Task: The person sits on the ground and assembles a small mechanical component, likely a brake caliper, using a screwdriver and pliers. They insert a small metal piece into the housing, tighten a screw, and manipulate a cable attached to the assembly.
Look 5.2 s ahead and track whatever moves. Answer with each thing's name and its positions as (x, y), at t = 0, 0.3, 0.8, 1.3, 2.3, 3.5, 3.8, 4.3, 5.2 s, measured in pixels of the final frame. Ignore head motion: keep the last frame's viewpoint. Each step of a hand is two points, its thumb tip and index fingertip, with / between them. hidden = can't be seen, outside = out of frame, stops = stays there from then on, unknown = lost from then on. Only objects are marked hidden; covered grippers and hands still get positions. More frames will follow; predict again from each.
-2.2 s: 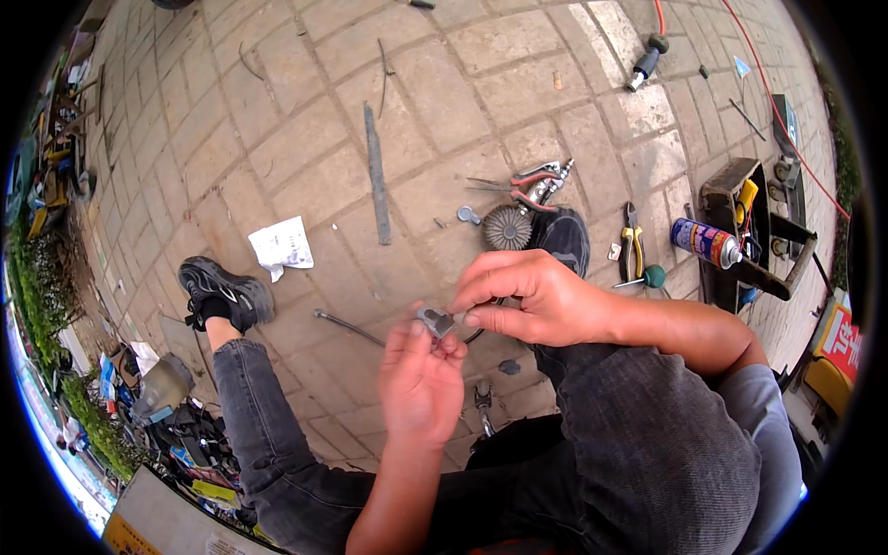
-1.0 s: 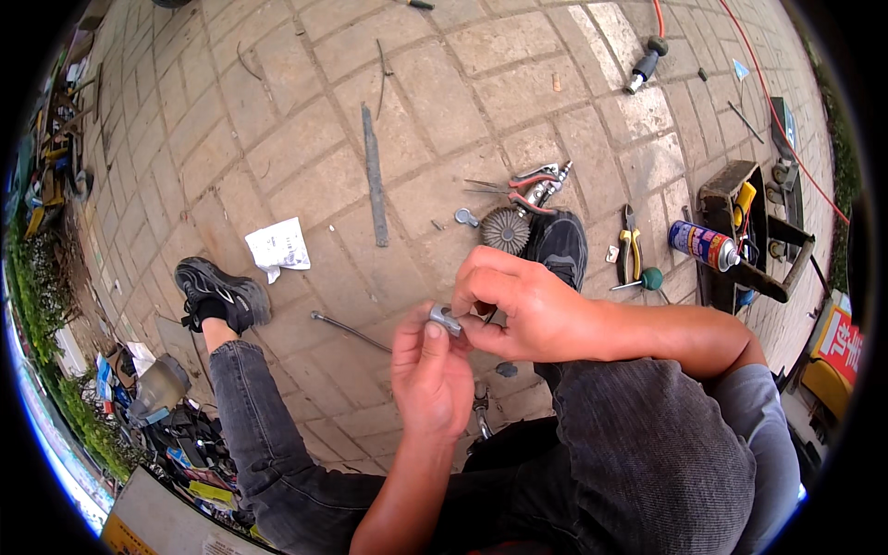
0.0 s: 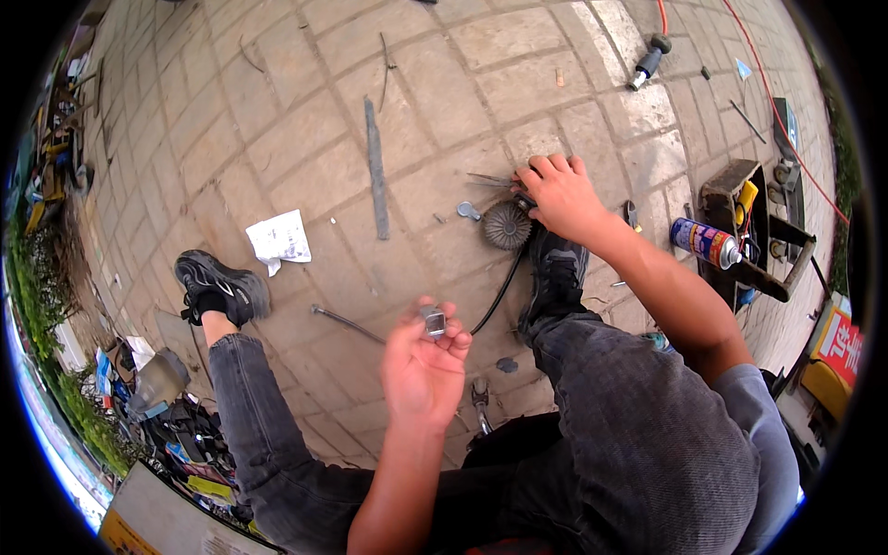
small silver metal chuck housing: (433, 322) (422, 315) (407, 298) (409, 298) (418, 302) (420, 304) (434, 300) (514, 336) (511, 334)
red-handled needle-nose pliers: (516, 186) (517, 194) (487, 315) (483, 317) (486, 327) (484, 326) (526, 289) (514, 264) (512, 272)
left hand: (417, 320)/(427, 300) (406, 314)/(412, 298) (397, 306)/(393, 286) (400, 308)/(396, 284) (404, 309)/(405, 281) (401, 305)/(409, 282) (424, 318)/(408, 288) (522, 347)/(498, 316) (519, 345)/(484, 312)
right hand: (533, 213)/(525, 177) (542, 214)/(535, 190) (505, 322)/(501, 332) (501, 325)/(499, 332) (506, 333)/(503, 350) (507, 335)/(508, 350) (532, 331)/(535, 316) (526, 315)/(511, 296) (520, 317)/(504, 306)

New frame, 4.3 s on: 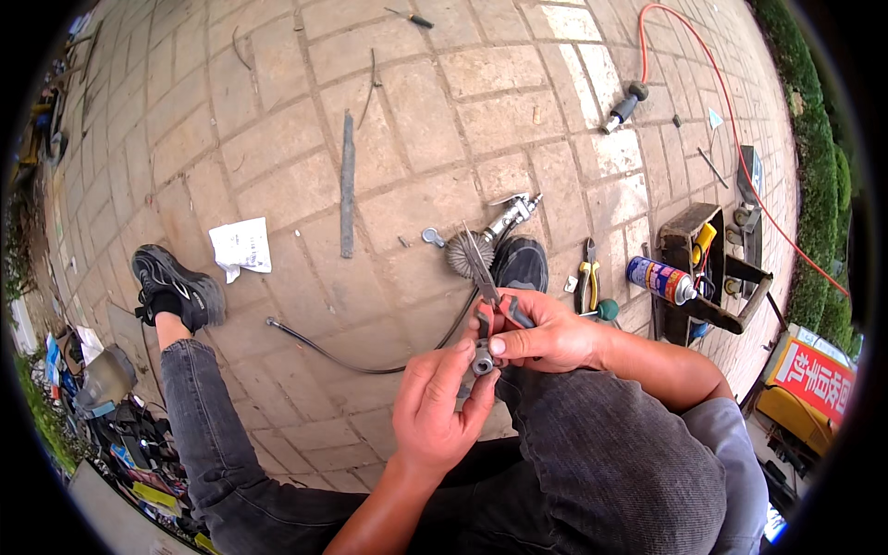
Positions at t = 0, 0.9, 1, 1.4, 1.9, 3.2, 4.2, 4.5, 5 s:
small silver metal chuck housing: (481, 361) (477, 358) (477, 359) (477, 358) (346, 351) (347, 343) (366, 365) (386, 384) (384, 367)
red-handled needle-nose pliers: (490, 291) (488, 298) (486, 299) (479, 304) (496, 201) (529, 178) stops
black air hose with metal tip: (391, 370) (391, 370) (391, 370) (391, 370) (391, 370) (471, 380) (449, 354) (423, 372) (422, 362)
left hand: (487, 372)/(468, 340) (484, 370)/(453, 336) (485, 370)/(454, 336) (483, 371)/(451, 337) (328, 334)/(338, 332) (309, 331)/(340, 314) (321, 328)/(364, 339) (358, 328)/(381, 355) (396, 380)/(386, 337)
right hand: (493, 341)/(477, 323) (486, 343)/(470, 332) (485, 341)/(468, 334) (482, 341)/(467, 338) (502, 222)/(513, 198) (422, 294)/(388, 324) (424, 381)/(419, 359) (429, 382)/(426, 362) (438, 369)/(431, 350)

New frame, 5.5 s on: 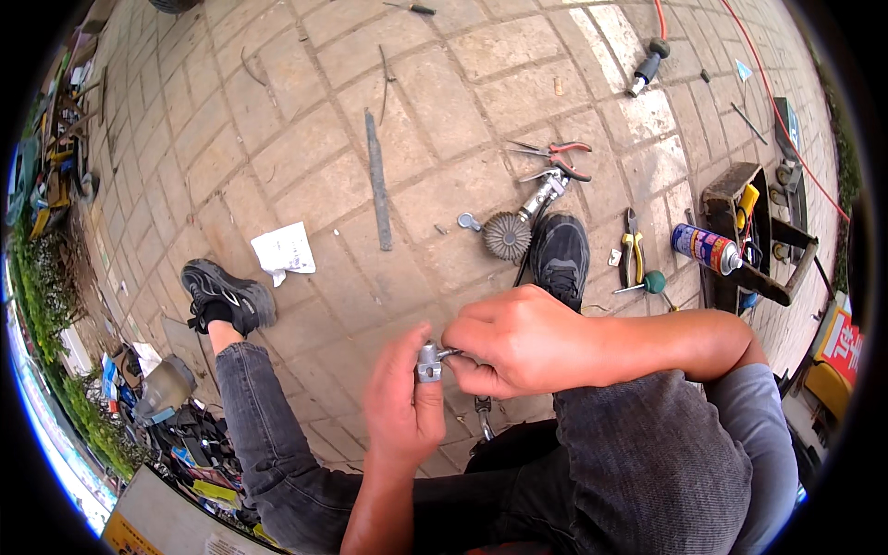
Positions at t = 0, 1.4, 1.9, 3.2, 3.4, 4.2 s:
small silver metal chuck housing: (429, 364) (453, 393) (460, 396) (424, 376) stops
black air hose with metal tip: (519, 275) (444, 256) (442, 254) (423, 260) (422, 257) hidden
left hand: (427, 368)/(416, 326) (466, 400)/(437, 378) (472, 398)/(445, 382) (405, 368)/(418, 349) stops
right hand: (466, 364)/(463, 343) (493, 369)/(463, 356) (490, 370)/(464, 355) (481, 382)/(473, 373) (479, 384)/(472, 370) unknown

